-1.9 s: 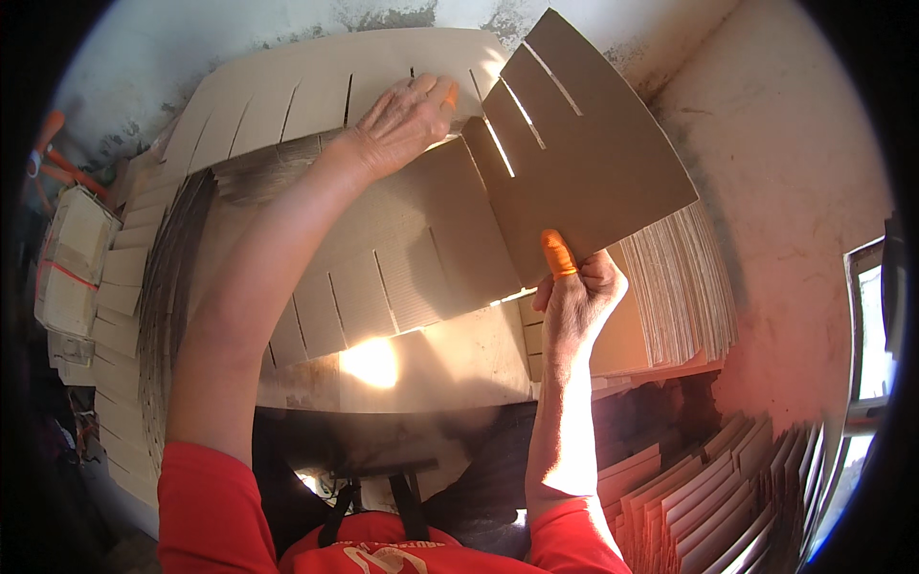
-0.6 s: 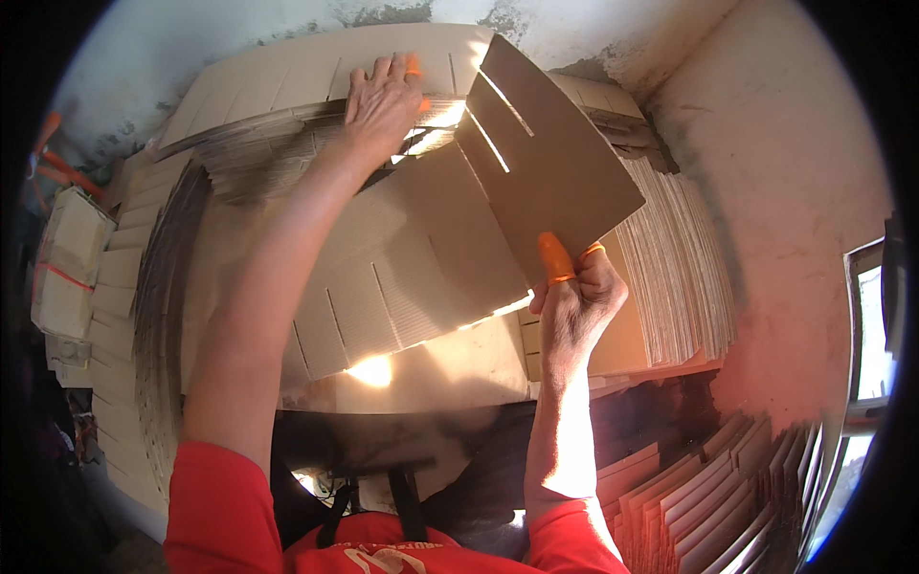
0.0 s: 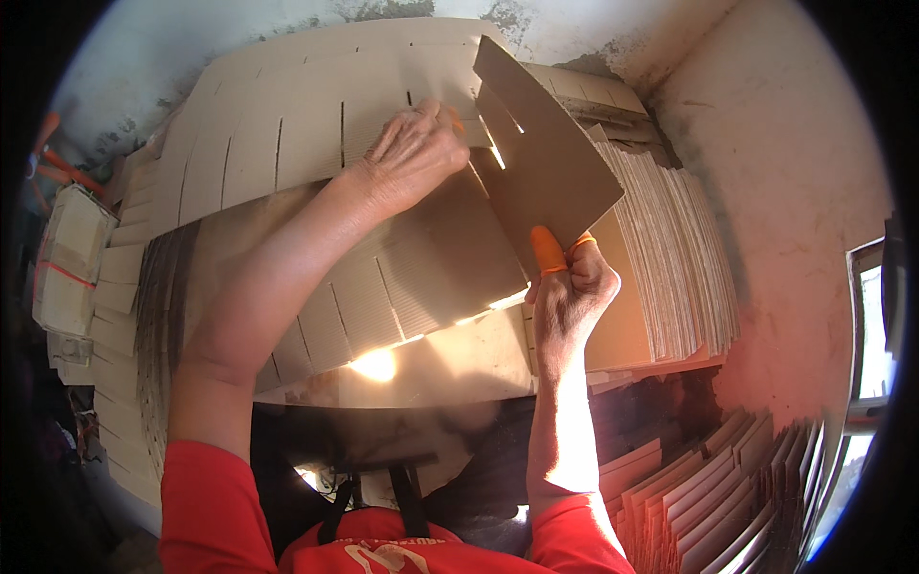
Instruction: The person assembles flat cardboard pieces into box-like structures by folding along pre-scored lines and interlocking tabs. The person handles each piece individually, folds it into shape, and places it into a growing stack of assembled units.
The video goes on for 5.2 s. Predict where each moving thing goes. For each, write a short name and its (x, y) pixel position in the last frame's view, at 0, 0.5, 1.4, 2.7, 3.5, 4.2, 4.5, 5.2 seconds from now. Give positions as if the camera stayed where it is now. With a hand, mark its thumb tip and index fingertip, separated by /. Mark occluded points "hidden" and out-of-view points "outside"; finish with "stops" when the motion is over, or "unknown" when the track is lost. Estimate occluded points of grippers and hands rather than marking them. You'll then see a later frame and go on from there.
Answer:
cardboard divider grid: (459, 230) (467, 242) (475, 250) (462, 223) (460, 222) (466, 222) (465, 224) (388, 272)
long slotted cardboard strip: (323, 126) (321, 164) (329, 191) (414, 227) (411, 233) (420, 231) (419, 235) hidden
long slotted cardboard strip: (330, 43) (330, 43) (330, 43) (333, 67) (328, 61) (329, 78) (336, 90) (280, 320)
left hand: (419, 145)/(421, 147) (423, 177)/(430, 168) (429, 182)/(437, 178) (419, 91)/(414, 86) (406, 70)/(433, 46) (423, 76)/(448, 54) (439, 98)/(466, 74) (399, 387)/(380, 261)
right hand: (541, 238)/(541, 221) (547, 232)/(553, 215) (559, 239)/(563, 216) (564, 234)/(568, 254) (559, 243)/(562, 249) (573, 234)/(571, 227) (564, 233)/(567, 220) (550, 273)/(581, 173)

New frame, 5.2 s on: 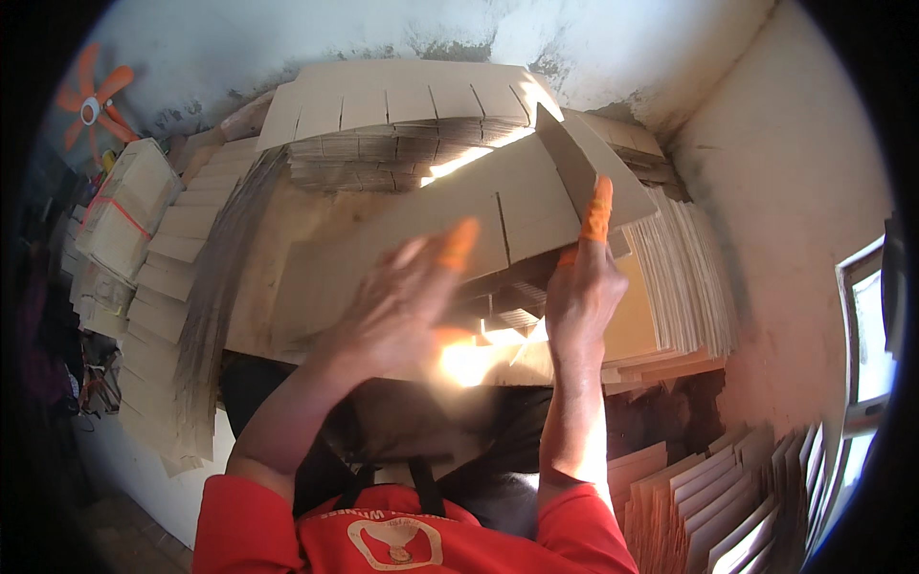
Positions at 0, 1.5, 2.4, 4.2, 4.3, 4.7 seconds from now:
cardboard divider grid: (474, 237) (434, 284) (460, 257) (367, 267) stops
short slotted cardboard sheet: hidden (611, 270) (613, 264) (570, 239) (570, 238) (551, 243)
left hand: (462, 336)/(470, 227) (226, 321)/(243, 302) (347, 289)/(345, 251) (451, 290)/(454, 277) (449, 277)/(453, 265) (436, 283)/(440, 274)
right hand: (584, 253)/(606, 179) (584, 341)/(578, 315) (639, 317)/(662, 294) (625, 299)/(657, 237) (626, 298)/(660, 236) (618, 305)/(650, 242)

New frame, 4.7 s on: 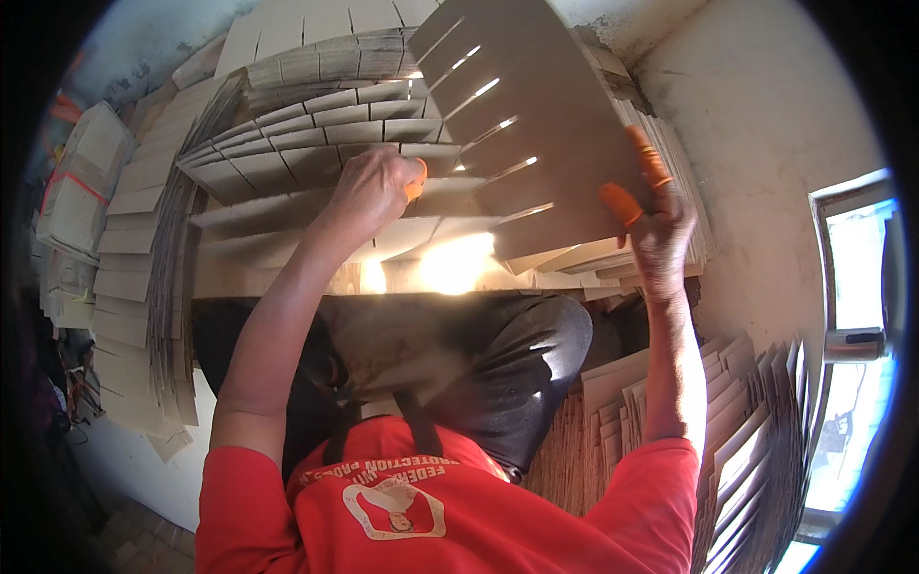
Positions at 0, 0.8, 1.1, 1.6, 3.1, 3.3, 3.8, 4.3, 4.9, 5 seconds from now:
cardboard divider grid: (330, 172) (354, 176) (360, 164) (360, 172) (355, 173) (357, 169) (367, 172) (393, 166) (376, 169) (376, 169)
short slotted cardboard sheet: (531, 129) (495, 140) (494, 126) (481, 133) (444, 117) (445, 112) (444, 135) (463, 157) stops
short slotted cardboard sheet: hidden (548, 105) (548, 105) (548, 105) (548, 105) (548, 105) (548, 105) (548, 105) (730, 91) (665, 77)
left hand: (410, 183)/(414, 174) (390, 84)/(384, 86) (375, 79)/(381, 77) (369, 82)/(375, 82) (359, 98)/(360, 95) (362, 96)/(359, 92) (367, 96)/(367, 76) (439, 108)/(417, 65) (348, 224)/(334, 181) (370, 242)/(362, 198)
right hand: (604, 189)/(630, 130) (567, 223)/(584, 159) (574, 224)/(594, 158) (547, 206)/(544, 132) (497, 147)/(476, 106) (497, 137)/(478, 101) (464, 152)/(461, 139) (614, 218)/(642, 197) (719, 178)/(735, 166) (713, 146)/(730, 114)

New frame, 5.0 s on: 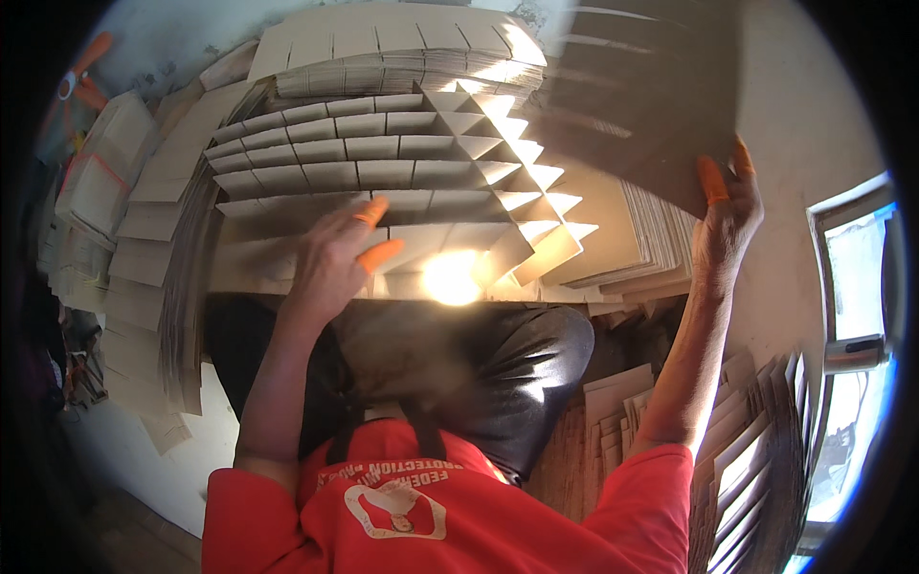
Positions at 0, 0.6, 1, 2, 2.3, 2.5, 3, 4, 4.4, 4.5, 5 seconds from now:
cardboard divider grid: (395, 175) (336, 182) (332, 185) (319, 181) (310, 186) (309, 184) (309, 185) (313, 187) (315, 187) (317, 183) (326, 177)
short slotted cardboard sheet: (646, 93) (477, 118) (461, 124) (441, 122) (421, 131) (419, 122) (422, 128) (420, 136) (411, 146) (410, 143) (397, 129)
left hand: (388, 243)/(383, 202) (409, 234)/(411, 219) (408, 231)/(410, 218) (406, 233)/(414, 219) (409, 248)/(416, 237) (411, 243)/(416, 232) (413, 246)/(419, 236) (415, 256)/(421, 243) (414, 256)/(420, 246) (414, 252)/(419, 246) (415, 237)/(417, 234)
right hand: (702, 158)/(718, 128) (571, 142)/(565, 81) (546, 148)/(536, 91) (541, 163)/(538, 105) (531, 171)/(526, 114) (530, 170)/(534, 111) (529, 185)/(540, 127) (530, 220)/(544, 138) (512, 222)/(510, 144) (502, 218)/(499, 145) (487, 193)/(465, 122)

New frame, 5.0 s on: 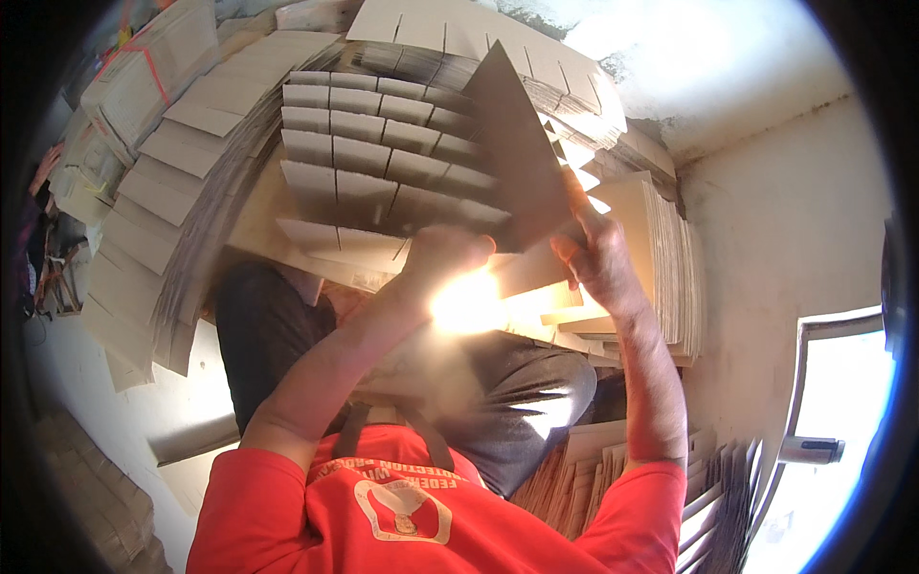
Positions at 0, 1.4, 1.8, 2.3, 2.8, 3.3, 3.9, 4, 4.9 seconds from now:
cardboard divider grid: (402, 169) (462, 197) (485, 206) (481, 215) (395, 193) (380, 188) (384, 184) (403, 184) (443, 189)
short slotted cardboard sheet: (514, 158) (510, 215) (514, 214) (514, 214) hidden hidden hidden hidden hidden
short slotted cardboard sheet: hidden (628, 246) (628, 246) (687, 239) (577, 200) (527, 183) (491, 175) (476, 172) (451, 176)
left hand: (475, 258)/(478, 256) (477, 282)/(486, 259) (503, 311)/(538, 257) (426, 275)/(432, 233) (419, 269)/(432, 260) (421, 265)/(435, 256) (418, 258)/(432, 252) (416, 257)/(435, 248) (430, 256)/(437, 248)
right hand: (564, 243)/(565, 171) (541, 285)/(535, 240) (636, 301)/(657, 286) (687, 293)/(700, 288) (650, 255)/(680, 190) (594, 231)/(612, 171) (537, 217)/(546, 155) (528, 224)/(535, 163) (476, 259)/(466, 229)

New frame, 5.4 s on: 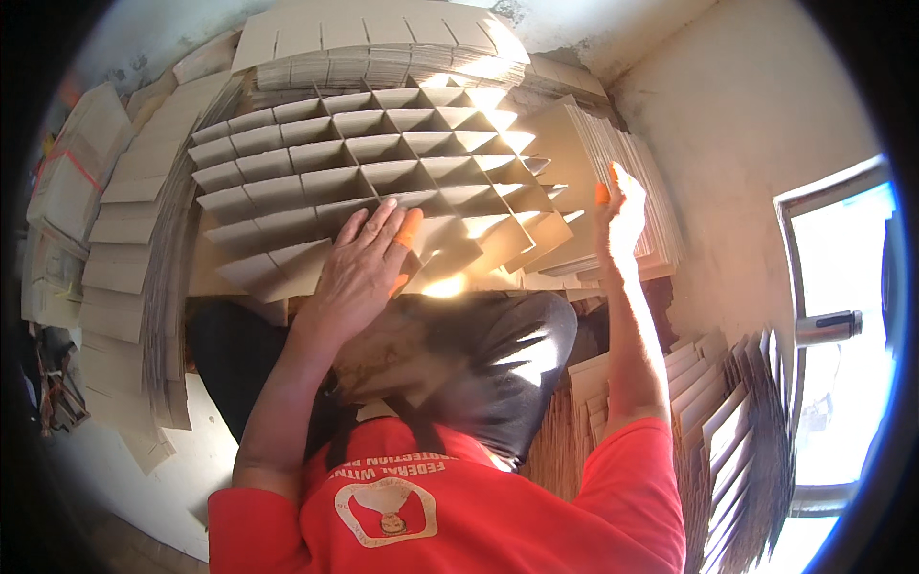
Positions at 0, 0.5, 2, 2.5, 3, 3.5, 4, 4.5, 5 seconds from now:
cardboard divider grid: (381, 179) (393, 181) (279, 195) (274, 198) (300, 194) (320, 187) (345, 180) (387, 175) (393, 177)
short slotted cardboard sheet: (567, 172) (579, 181) (323, 153) (314, 165) (306, 172) (300, 163) (295, 178) stops
left hand: (401, 265)/(415, 212) (317, 254)/(311, 223) (310, 261)/(309, 247) (295, 260)/(310, 248) (296, 256)/(308, 246) (303, 251)/(308, 246) (328, 262)/(328, 211) (338, 284)/(339, 222) (307, 280)/(293, 223)
right hand: (597, 189)/(611, 168) (611, 211)/(622, 204) (440, 153)/(454, 74) (384, 179)/(376, 114) (365, 197)/(341, 134) (352, 196)/(322, 166) (519, 162)/(523, 133) (581, 209)/(589, 189) (605, 200)/(626, 195)

